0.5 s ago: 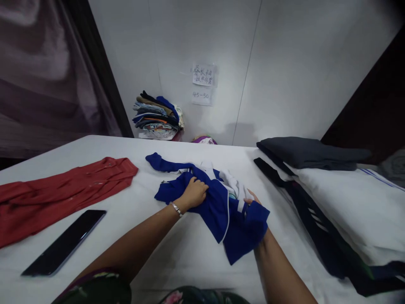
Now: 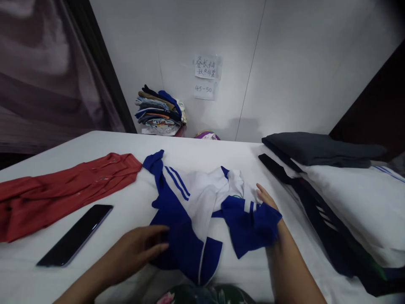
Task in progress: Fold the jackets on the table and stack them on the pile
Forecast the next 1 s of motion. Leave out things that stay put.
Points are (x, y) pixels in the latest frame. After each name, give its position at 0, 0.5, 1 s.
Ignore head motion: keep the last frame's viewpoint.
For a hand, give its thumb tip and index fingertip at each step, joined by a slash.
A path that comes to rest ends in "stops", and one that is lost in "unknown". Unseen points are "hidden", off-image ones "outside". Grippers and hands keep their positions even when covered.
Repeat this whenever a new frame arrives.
left hand: (163, 247)/(170, 231) (198, 178)/(199, 171) (195, 169)/(193, 170)
right hand: (255, 191)/(255, 185) (264, 189)/(262, 186) (242, 184)/(249, 189)

